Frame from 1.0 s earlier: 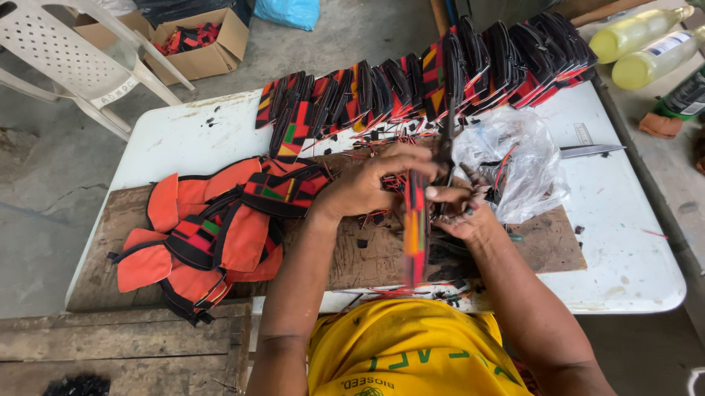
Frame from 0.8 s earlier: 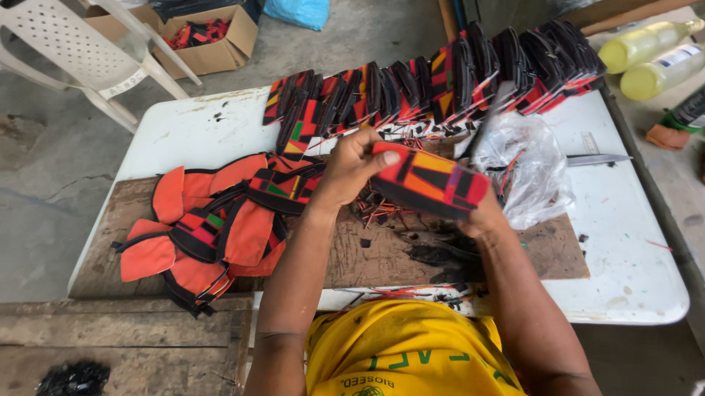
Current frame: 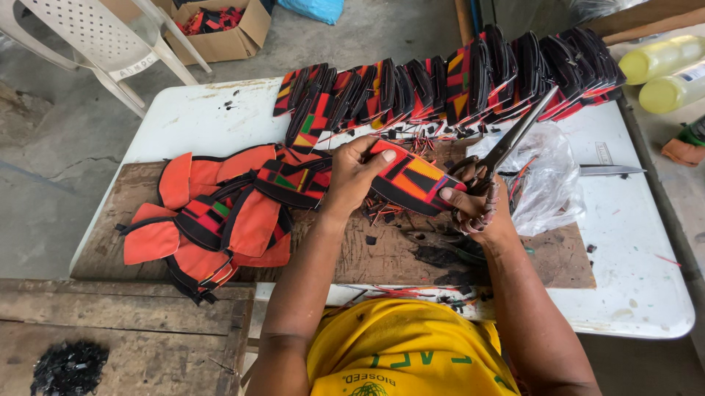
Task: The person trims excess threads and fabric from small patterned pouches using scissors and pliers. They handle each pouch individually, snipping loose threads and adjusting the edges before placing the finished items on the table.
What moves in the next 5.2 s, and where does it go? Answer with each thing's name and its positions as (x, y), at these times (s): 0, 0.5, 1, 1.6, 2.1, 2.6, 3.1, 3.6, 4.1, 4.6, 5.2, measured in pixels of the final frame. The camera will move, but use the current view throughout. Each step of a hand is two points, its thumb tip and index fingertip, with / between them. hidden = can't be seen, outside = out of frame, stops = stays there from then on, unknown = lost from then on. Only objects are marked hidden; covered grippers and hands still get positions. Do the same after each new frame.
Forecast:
red, yellow and black patterned pouch: (413, 179) (409, 168) (408, 198) (407, 209) (407, 215) (404, 217) (407, 216) (408, 224) (407, 227) (408, 230) (405, 223)
large metal scissors with wrapped handles: (488, 166) (485, 169) (485, 170) (473, 176) (464, 184) (438, 210) (440, 213) (436, 210) (434, 210) (434, 210) (462, 206)
left hand: (393, 154)/(396, 149) (391, 159)/(396, 147) (402, 186)/(404, 181) (413, 189)/(412, 183) (412, 192)/(415, 184) (393, 188)/(393, 176) (394, 185)/(393, 172) (398, 196)/(398, 181) (398, 200)/(399, 186) (402, 205)/(403, 193) (397, 197)/(396, 182)
right hand: (445, 192)/(467, 182) (442, 190)/(461, 184) (433, 192)/(454, 184) (424, 196)/(449, 196) (419, 203)/(442, 205) (445, 238)/(461, 207) (443, 237)/(466, 223) (443, 232)/(462, 212) (434, 237)/(456, 208) (447, 232)/(458, 210) (468, 222)/(476, 210)

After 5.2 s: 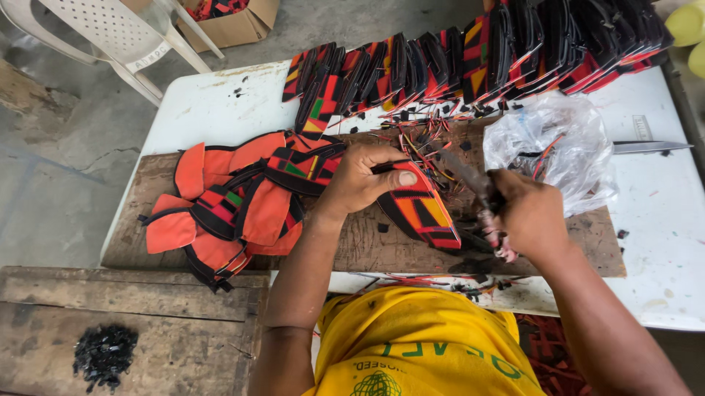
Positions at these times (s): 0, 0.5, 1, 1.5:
red, yellow and black patterned pouch: (419, 208) (422, 182) (456, 182) (465, 35)
large metal scissors with wrapped handles: (480, 189) (637, 198) (639, 208) (639, 208)
left hand: (410, 180)/(409, 164) (398, 150)/(407, 144) (413, 158)/(422, 144) (390, 93)/(383, 68)
right hand: (487, 205)/(496, 192) (626, 233)/(657, 231) (587, 195)/(587, 172) (497, 62)/(509, 48)

